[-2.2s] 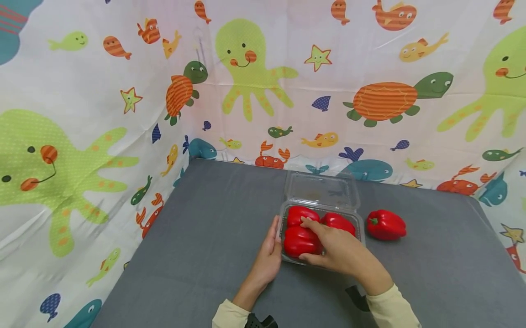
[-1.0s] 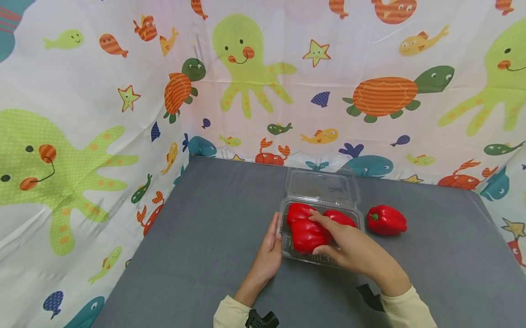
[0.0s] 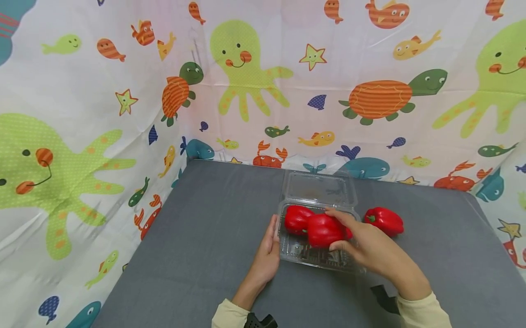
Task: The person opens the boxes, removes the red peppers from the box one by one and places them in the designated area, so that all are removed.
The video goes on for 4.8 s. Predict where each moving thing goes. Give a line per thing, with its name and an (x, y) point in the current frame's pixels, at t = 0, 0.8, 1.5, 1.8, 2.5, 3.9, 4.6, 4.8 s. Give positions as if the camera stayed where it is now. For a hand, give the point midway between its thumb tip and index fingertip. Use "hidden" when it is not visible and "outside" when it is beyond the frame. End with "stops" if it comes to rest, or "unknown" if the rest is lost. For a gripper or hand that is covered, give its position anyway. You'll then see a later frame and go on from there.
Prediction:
red bell pepper: (327, 231) (347, 225) (364, 222) (373, 221) (390, 219) (426, 224) (436, 228) (437, 228)
right hand: (328, 229) (349, 223) (366, 221) (374, 221) (393, 219) (425, 222) (438, 227) (439, 227)

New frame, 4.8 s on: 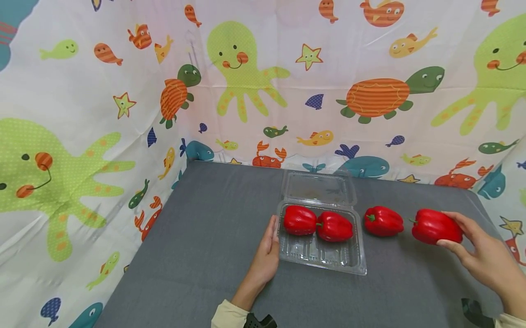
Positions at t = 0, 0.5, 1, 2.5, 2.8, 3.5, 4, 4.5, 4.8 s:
right hand: (439, 226) (438, 226) (435, 227) (431, 224) (433, 224) (439, 223) (424, 218) (388, 215) (370, 216)

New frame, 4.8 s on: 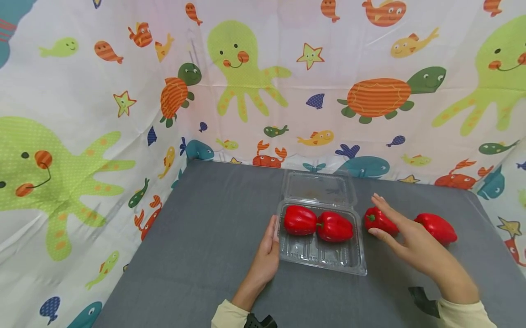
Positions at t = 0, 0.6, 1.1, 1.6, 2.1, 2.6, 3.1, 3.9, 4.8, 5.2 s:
right hand: (371, 216) (343, 220) (333, 223) (332, 225) stops

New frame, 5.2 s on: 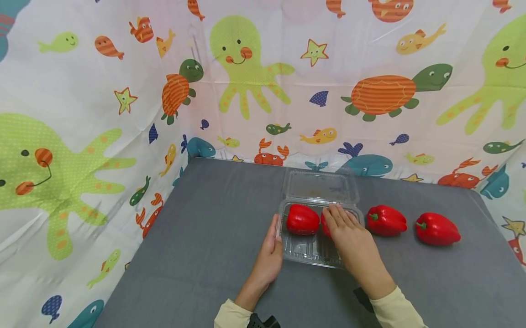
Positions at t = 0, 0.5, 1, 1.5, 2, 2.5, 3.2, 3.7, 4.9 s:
red bell pepper: (337, 223) (340, 221) (345, 218) (348, 218) (353, 220) (367, 225) (388, 234) (392, 241) (394, 248)
right hand: (331, 224) (336, 223) (340, 221) (344, 223) (351, 224) (365, 229) (386, 237) (388, 244) (391, 249)

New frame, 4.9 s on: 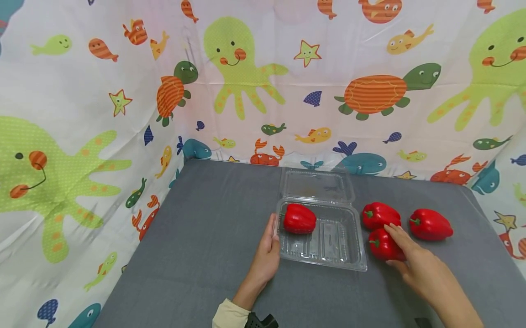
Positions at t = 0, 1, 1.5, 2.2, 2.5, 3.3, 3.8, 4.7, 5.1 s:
right hand: (386, 246) (383, 245) (383, 246) (382, 245) (370, 237) (327, 222) (311, 220) (295, 219) (293, 218)

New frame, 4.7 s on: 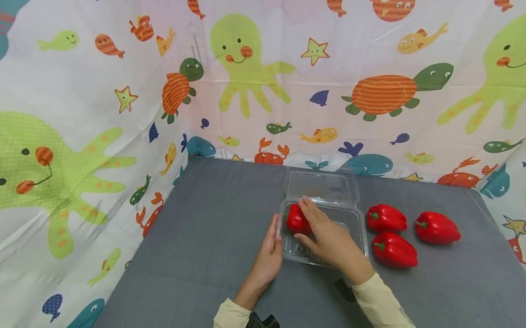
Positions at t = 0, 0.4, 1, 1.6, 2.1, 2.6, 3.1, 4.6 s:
red bell pepper: (302, 219) (300, 219) (301, 218) (302, 218) (302, 218) (302, 220) (303, 219) (315, 219)
right hand: (299, 219) (297, 219) (297, 218) (297, 216) (297, 217) (298, 218) (300, 219) (313, 221)

